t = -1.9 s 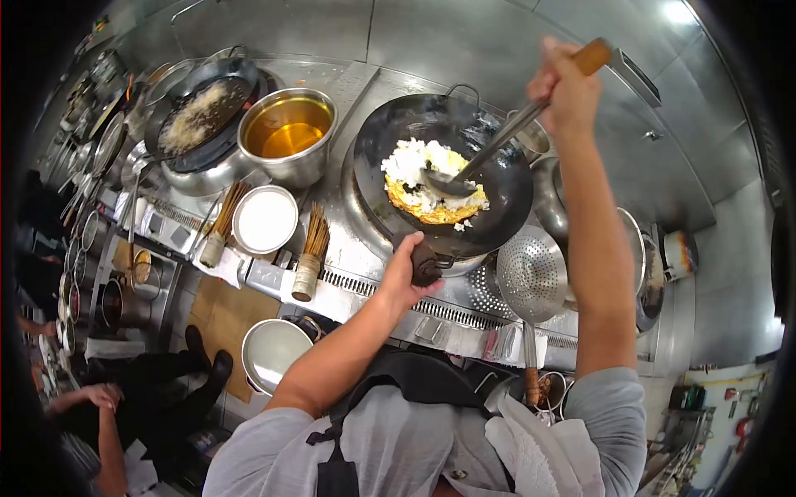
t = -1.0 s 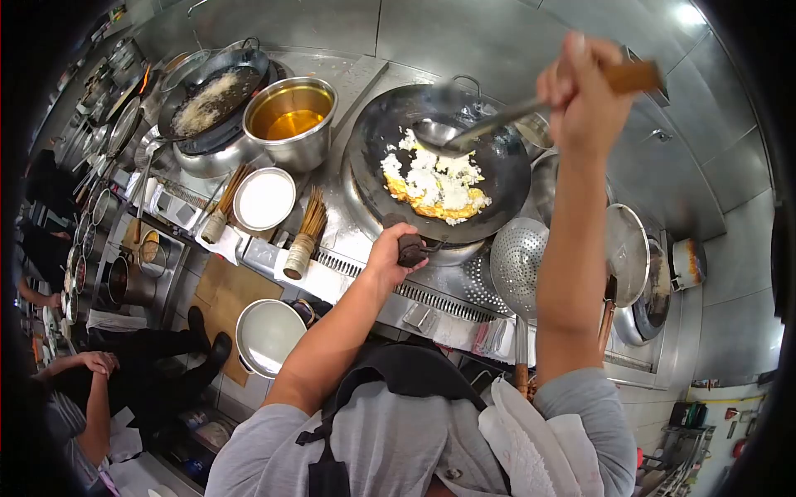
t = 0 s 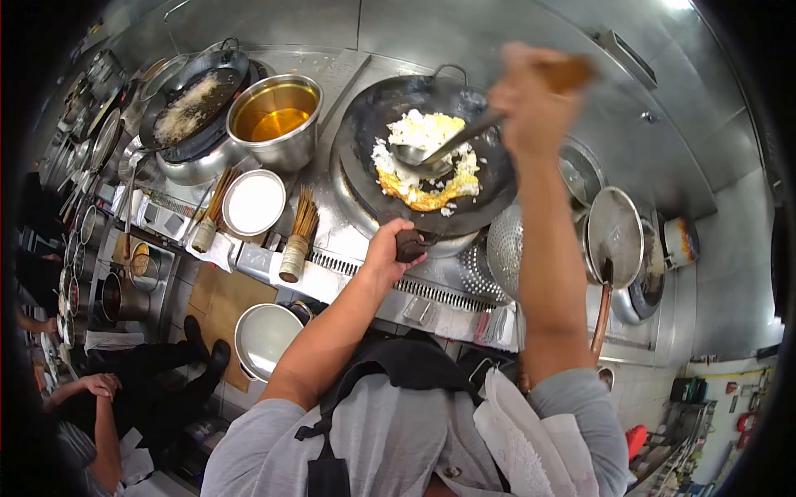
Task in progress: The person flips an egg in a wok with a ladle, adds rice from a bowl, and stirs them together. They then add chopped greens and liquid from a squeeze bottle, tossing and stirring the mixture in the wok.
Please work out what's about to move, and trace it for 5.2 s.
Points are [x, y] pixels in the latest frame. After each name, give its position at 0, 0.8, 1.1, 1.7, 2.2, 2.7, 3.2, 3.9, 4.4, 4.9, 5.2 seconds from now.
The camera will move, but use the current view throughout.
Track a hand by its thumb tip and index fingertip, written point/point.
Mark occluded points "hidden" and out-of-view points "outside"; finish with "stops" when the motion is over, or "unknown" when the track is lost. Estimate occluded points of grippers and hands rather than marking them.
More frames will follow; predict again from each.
black wok with rice and egg: [427, 157] [431, 154] [425, 200] [439, 169] [432, 163] [429, 153] [429, 152] [428, 182] [433, 172] [426, 172] [431, 168]
metal ladle with wooden handle: [474, 128] [501, 127] [571, 136] [514, 145] [497, 124] [496, 99] [535, 107] [574, 147] [502, 147] [500, 122] [487, 137]
left hand: [410, 222]/[411, 225] [410, 223]/[412, 225] [382, 295]/[385, 290] [404, 241]/[406, 243] [398, 252]/[399, 251] [408, 222]/[408, 225] [409, 218]/[413, 221] [395, 261]/[399, 262] [397, 251]/[399, 250] [385, 263]/[392, 259] [399, 239]/[400, 243]
right hand: [520, 44]/[527, 55] [569, 30]/[570, 47] [644, 47]/[644, 62] [547, 38]/[551, 49] [539, 36]/[544, 42] [551, 16]/[553, 26] [596, 61]/[596, 66] [636, 40]/[631, 39] [538, 40]/[542, 42] [532, 41]/[536, 43] [520, 35]/[527, 35]

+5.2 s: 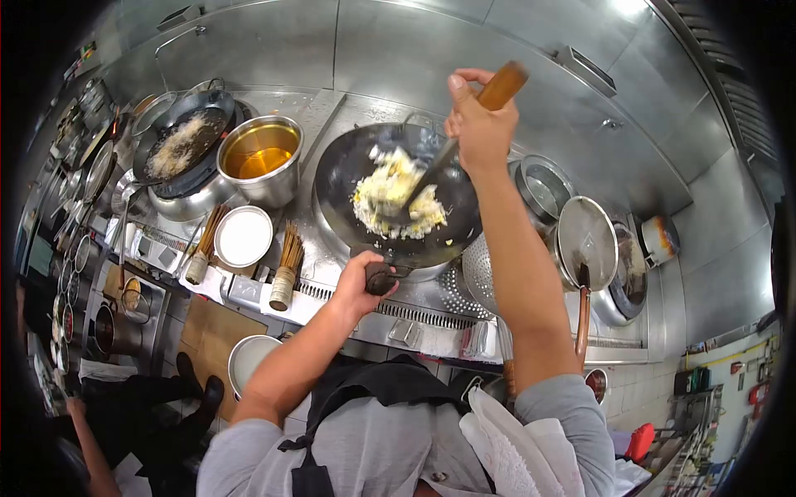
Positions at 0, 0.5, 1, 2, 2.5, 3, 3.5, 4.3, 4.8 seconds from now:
black wok with rice and egg: [402, 195] [397, 199] [395, 216] [404, 193] [399, 184] stops
metal ladle with wooden handle: [440, 160] [449, 141] [475, 128] [443, 156] [460, 114] [492, 128] [420, 134] [440, 147] [438, 141]
left hand: [377, 261]/[379, 265] [371, 285]/[373, 283] [369, 296]/[374, 298] [381, 266]/[385, 266] [388, 249]/[389, 250] stops
right hand: [460, 70]/[468, 69] [474, 68]/[480, 67] [506, 49]/[507, 48] [473, 72]/[478, 70] [515, 31]/[518, 33] [544, 67]/[548, 69] [449, 76]/[453, 75] [440, 88]/[443, 88] [452, 59]/[456, 60]

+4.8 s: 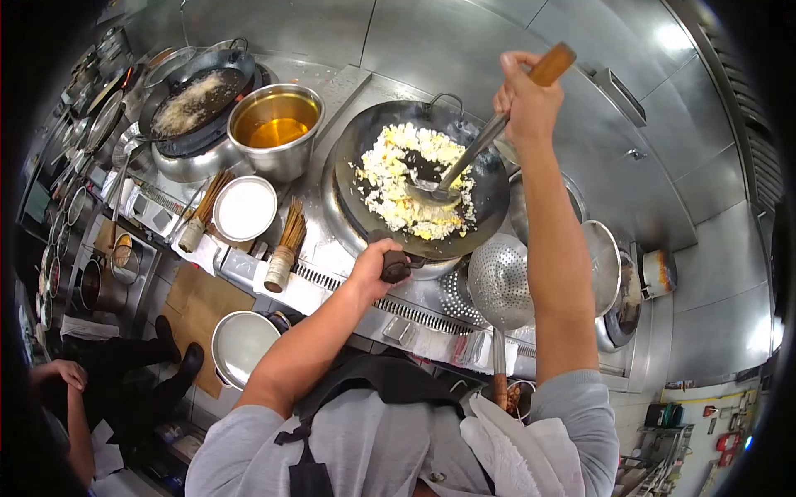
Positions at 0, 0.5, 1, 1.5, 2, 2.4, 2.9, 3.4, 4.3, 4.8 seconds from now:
black wok with rice and egg: [422, 180] [418, 181] [419, 180] [421, 181] [418, 210] [428, 206] [422, 199] [422, 198] [421, 179] [417, 179]
metal ladle with wooden handle: [479, 145] [495, 181] [478, 161] [488, 150] [547, 180] [523, 174] [480, 165] [500, 149] [512, 139] [455, 146]
left hand: [398, 244]/[400, 247] [399, 245]/[400, 249] [398, 246]/[399, 248] [400, 246]/[401, 247] [383, 293]/[386, 287] [393, 271]/[395, 273] [393, 267]/[394, 267] [384, 289]/[387, 286] [399, 247]/[402, 245] [399, 246]/[401, 246]
right hand: [512, 63]/[515, 65] [520, 80]/[527, 77] [493, 88]/[499, 87] [535, 68]/[539, 70] [611, 78]/[612, 81] [565, 68]/[569, 70] [525, 75]/[531, 77] [546, 72]/[552, 75] [559, 77]/[561, 79] [478, 96]/[483, 88]

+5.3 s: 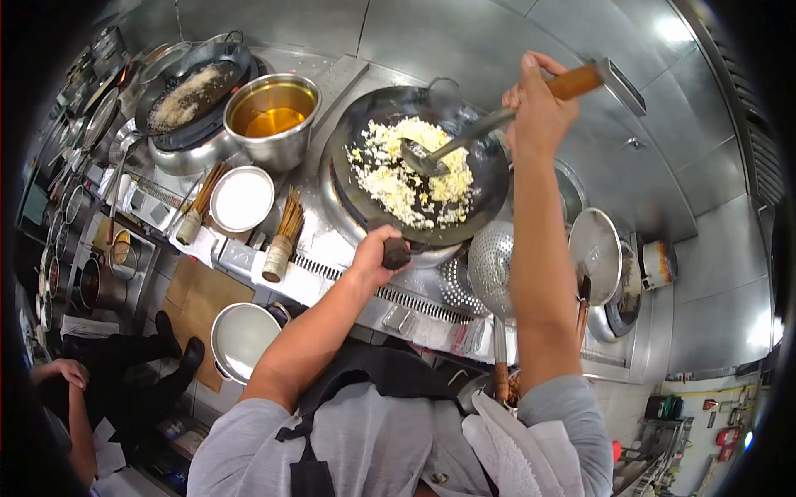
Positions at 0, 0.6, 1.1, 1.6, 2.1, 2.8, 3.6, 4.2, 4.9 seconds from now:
black wok with rice and egg: [419, 166] [415, 164] [416, 167] [416, 167] [417, 164] [417, 205] [421, 202] [423, 179] [421, 165]
metal ladle with wooden handle: [481, 128] [509, 125] [449, 145] [451, 146] [528, 126] [567, 165] [529, 147] [484, 143] [494, 149]
left hand: [397, 229]/[400, 232] [397, 229]/[399, 230] [398, 233]/[400, 234] [397, 232]/[398, 233] [396, 230]/[399, 232] [382, 285]/[386, 284] [382, 285]/[384, 283] [387, 261]/[391, 262] [398, 231]/[399, 232]
right hand: [523, 60]/[526, 61] [552, 89]/[554, 90] [461, 88]/[469, 82] [470, 84]/[477, 79] [581, 95]/[582, 96] [626, 79]/[624, 79] [564, 44]/[566, 45] [529, 57]/[534, 59] [504, 86]/[507, 80]

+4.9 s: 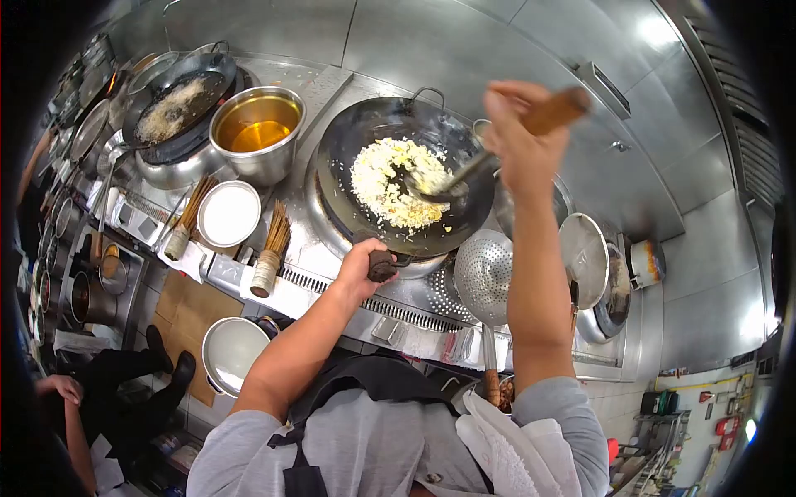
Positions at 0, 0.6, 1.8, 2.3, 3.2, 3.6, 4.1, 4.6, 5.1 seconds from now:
black wok with rice and egg: [405, 178] [404, 178] [400, 177] [401, 180] [402, 178] [405, 180] [409, 193] [416, 192] [405, 203]
metal ladle with wooden handle: [476, 164] [476, 138] [493, 133] [431, 147] [487, 134] [475, 146] [502, 186] [472, 163] [494, 141]
left hand: [384, 244]/[385, 245] [383, 245]/[385, 247] [383, 243]/[386, 245] [382, 244]/[384, 246] [383, 244]/[387, 245] [383, 244]/[389, 246] [379, 264]/[381, 265] [374, 272]/[377, 271] [366, 298]/[374, 293]
right hand: [486, 100]/[490, 94] [503, 63]/[506, 63] [547, 94]/[550, 92] [454, 87]/[460, 83] [538, 84]/[541, 83] [519, 62]/[519, 61] [549, 80]/[549, 77] [495, 81]/[501, 79] [540, 70]/[543, 71]

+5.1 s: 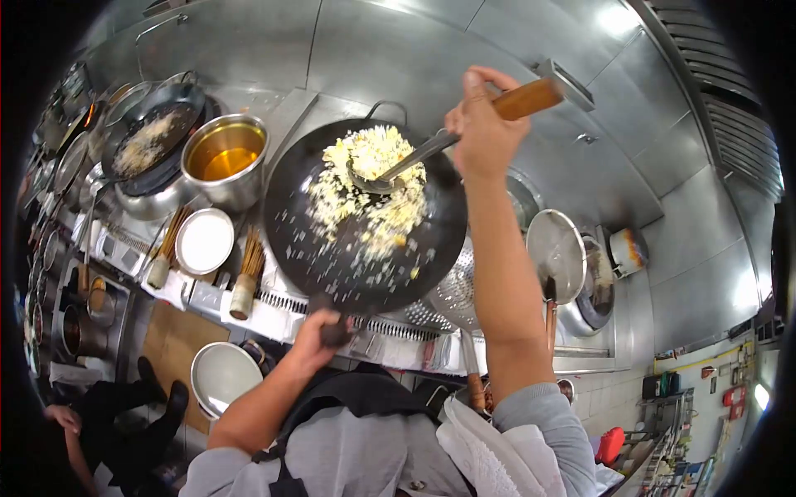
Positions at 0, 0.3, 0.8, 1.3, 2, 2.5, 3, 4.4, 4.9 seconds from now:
black wok with rice and egg: [366, 217] [367, 197] [363, 193] stops
metal ladle with wooden handle: [432, 147] [451, 112] [433, 156] [416, 171] [439, 132] [365, 147] [392, 155] [407, 178] [416, 181]
left hand: [336, 313]/[344, 307] [350, 265]/[352, 267] stops
right hand: [469, 70]/[474, 71] outside/[530, 2] [462, 87]/[466, 84] [419, 77]/[425, 71] [483, 78]/[486, 77] [393, 87]/[400, 81] [415, 84]/[423, 81] [433, 102]/[439, 99] [430, 120]/[435, 116]

